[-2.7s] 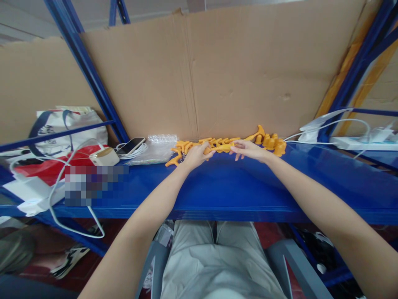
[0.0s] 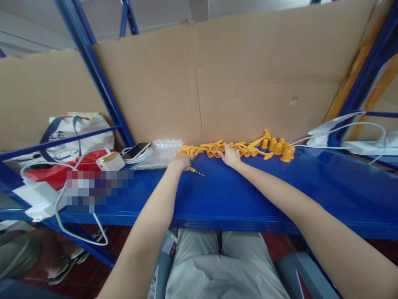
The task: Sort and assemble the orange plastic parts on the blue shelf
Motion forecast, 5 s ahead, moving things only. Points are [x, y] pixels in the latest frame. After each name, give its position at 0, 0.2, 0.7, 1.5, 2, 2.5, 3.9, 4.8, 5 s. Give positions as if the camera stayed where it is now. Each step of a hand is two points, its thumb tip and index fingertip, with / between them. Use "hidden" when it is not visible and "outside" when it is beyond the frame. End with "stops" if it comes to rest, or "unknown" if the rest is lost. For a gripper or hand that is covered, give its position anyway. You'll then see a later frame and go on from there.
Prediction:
orange T-handle corkscrew: [190, 168] [195, 166] [197, 158] [207, 156] [210, 157] stops
orange bell-shaped sleeve: [287, 154] [287, 154] [287, 154] [287, 155] [267, 159] [244, 154] [242, 153] [233, 153] [233, 154]
right hand: [220, 151]/[222, 144] [220, 151]/[223, 140] [226, 152]/[229, 138] [281, 148]/[284, 145] [261, 163]/[265, 161] [241, 157]/[237, 152] [238, 156]/[234, 150] [233, 149]/[233, 151] [234, 153]/[233, 149]

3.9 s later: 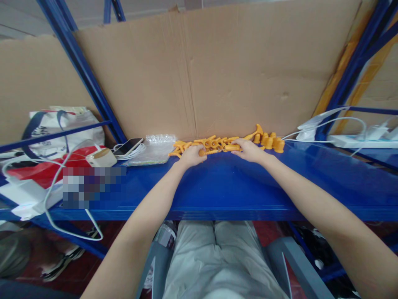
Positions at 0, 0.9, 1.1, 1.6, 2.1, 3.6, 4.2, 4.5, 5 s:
orange bell-shaped sleeve: [234, 148] [225, 148] stops
left hand: [204, 156]/[204, 154] [205, 153]/[206, 148] [206, 154]/[206, 149] [206, 154]/[207, 150] [211, 152]/[208, 148] stops
right hand: [231, 151]/[227, 145] [225, 144]/[226, 146] [226, 148]/[226, 145] [227, 144]/[229, 150] [227, 141]/[231, 150] [226, 147]/[230, 150] [226, 151]/[228, 147] [226, 146]/[230, 152] [224, 141]/[229, 151]

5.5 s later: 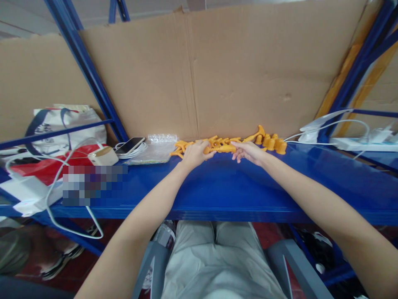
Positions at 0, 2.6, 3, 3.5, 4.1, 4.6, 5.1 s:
orange T-handle corkscrew: hidden [186, 149] [197, 149] [202, 150] stops
orange bell-shaped sleeve: hidden [273, 143] [272, 143] [266, 142] [254, 151] [236, 149] [233, 148]
left hand: [213, 152]/[208, 148] [184, 151]/[186, 151] [193, 152]/[197, 147] [202, 153]/[202, 148] [202, 154]/[204, 149] stops
right hand: [227, 142]/[230, 149] [269, 143]/[267, 140] [270, 145]/[270, 141] [262, 138]/[268, 133] [250, 154]/[253, 153] [234, 153]/[231, 149] [231, 151]/[226, 147]

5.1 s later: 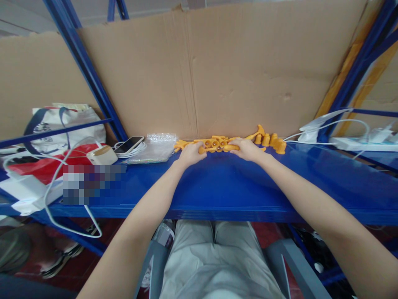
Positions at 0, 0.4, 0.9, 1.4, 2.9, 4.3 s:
left hand: [203, 153]/[204, 148] [208, 153]/[208, 147] [207, 153]/[208, 146] [206, 153]/[207, 146] [209, 151]/[206, 145] [211, 150]/[207, 145]

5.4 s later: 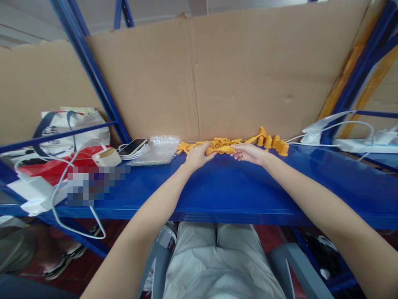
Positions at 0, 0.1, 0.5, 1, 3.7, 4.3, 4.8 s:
orange T-handle corkscrew: [210, 150] [213, 152] [225, 134] [230, 134] [229, 139] stops
orange bell-shaped sleeve: [228, 149] [230, 148] [241, 132] [238, 138] hidden hidden hidden
orange T-handle corkscrew: hidden hidden hidden hidden [189, 149] [193, 147] [209, 156]
left hand: [213, 152]/[211, 145] [210, 152]/[210, 141] [193, 154]/[195, 149] [191, 154]/[195, 152] [188, 155]/[191, 155] [189, 146]/[191, 142] [209, 148]/[207, 147]
right hand: [230, 144]/[230, 149] [232, 143]/[232, 147] [239, 129]/[243, 129] [234, 141]/[234, 136] unknown

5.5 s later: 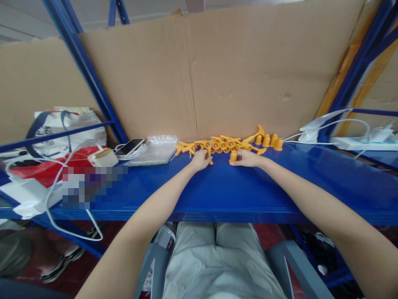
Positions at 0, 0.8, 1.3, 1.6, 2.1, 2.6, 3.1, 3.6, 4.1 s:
orange bell-shaped sleeve: [233, 156] [234, 154] [229, 155] [229, 154] [228, 152] [228, 150] stops
right hand: [229, 164]/[233, 163] [235, 158]/[233, 154] [229, 158]/[228, 156] [229, 157]/[226, 154] [228, 154]/[227, 150] [228, 155]/[227, 148] [227, 148]/[230, 154] [226, 146]/[231, 156] [227, 149]/[224, 147]

